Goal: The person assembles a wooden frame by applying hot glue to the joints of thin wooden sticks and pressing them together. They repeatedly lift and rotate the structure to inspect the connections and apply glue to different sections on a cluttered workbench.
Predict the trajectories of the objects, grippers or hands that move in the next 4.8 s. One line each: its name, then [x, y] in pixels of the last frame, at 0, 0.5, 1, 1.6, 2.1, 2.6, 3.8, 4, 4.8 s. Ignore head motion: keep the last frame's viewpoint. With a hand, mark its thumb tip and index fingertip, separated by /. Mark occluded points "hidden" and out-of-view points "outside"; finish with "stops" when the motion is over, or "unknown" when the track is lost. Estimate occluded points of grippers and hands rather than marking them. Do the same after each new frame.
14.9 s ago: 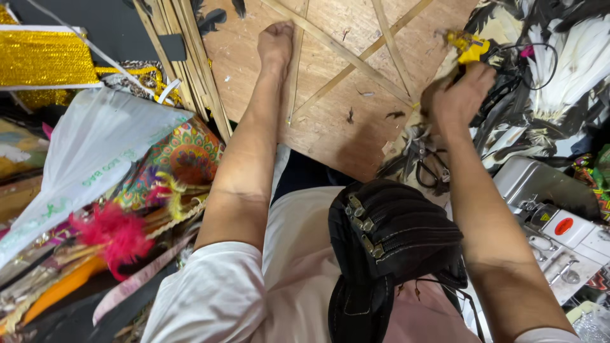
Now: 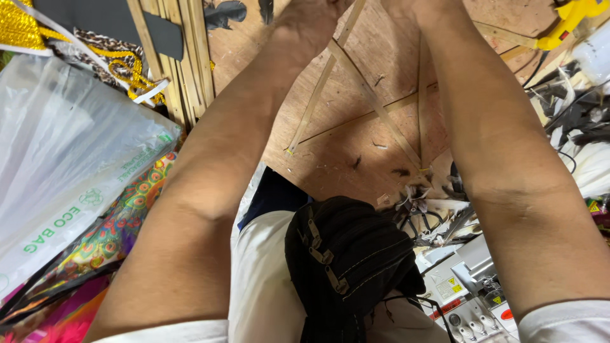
star-shaped wooden stick frame: hidden [389, 61] [385, 62] [392, 67] [396, 68] [402, 71] [395, 62] [397, 56] [364, 71]

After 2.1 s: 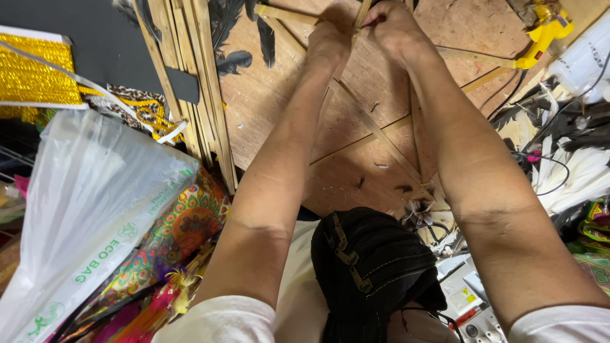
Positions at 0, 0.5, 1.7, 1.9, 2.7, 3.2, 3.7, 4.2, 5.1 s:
star-shaped wooden stick frame: [379, 81] [386, 83] [377, 76] [378, 71] [347, 87] [398, 135] [437, 113] [447, 107] [446, 102]
left hand: [357, 28]/[351, 43] [351, 26]/[341, 29] [344, 23]/[341, 28] [343, 19]/[343, 25] [296, 6]/[289, 44] [327, 7]/[331, 35] outside/[413, 1] outside/[421, 2] outside/[412, 12]
right hand: [360, 33]/[361, 25] [362, 34]/[363, 28] [421, 141]/[412, 140] [418, 159]/[421, 151] [381, 173]/[379, 165] [454, 218]/[449, 203] [480, 170]/[479, 166] [496, 157]/[497, 157] [494, 161]/[497, 160]

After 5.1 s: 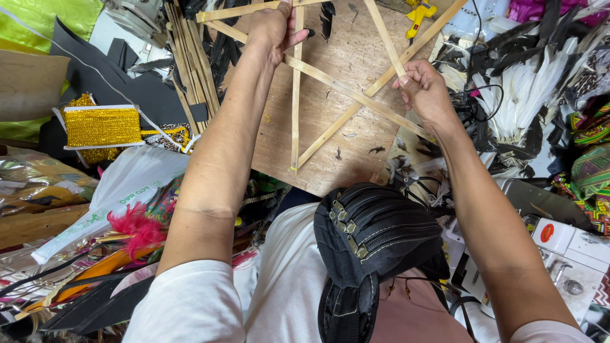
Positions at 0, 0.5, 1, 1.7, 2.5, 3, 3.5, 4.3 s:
star-shaped wooden stick frame: [343, 50] [347, 50] [341, 59] [315, 104] [312, 104] [308, 95] [310, 96] [314, 111]
left hand: [289, 0]/[299, 12] outside/[301, 14] [291, 10]/[299, 25] [253, 122]/[253, 122] unknown
right hand: [401, 79]/[399, 75] [401, 84]/[400, 82] [392, 95]/[393, 91] [357, 117]/[354, 111] [350, 112]/[358, 115] [352, 114]/[361, 119] [358, 126]/[364, 124] [364, 131]/[370, 131]

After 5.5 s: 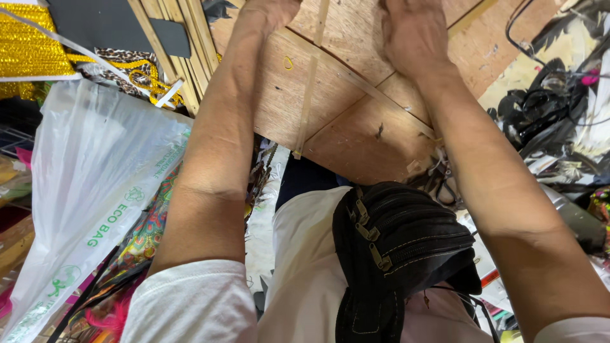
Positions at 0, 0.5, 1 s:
star-shaped wooden stick frame: [367, 43] [367, 27] [364, 29]
right hand: [389, 17]/[388, 8] [382, 18]/outside [381, 16]/outside

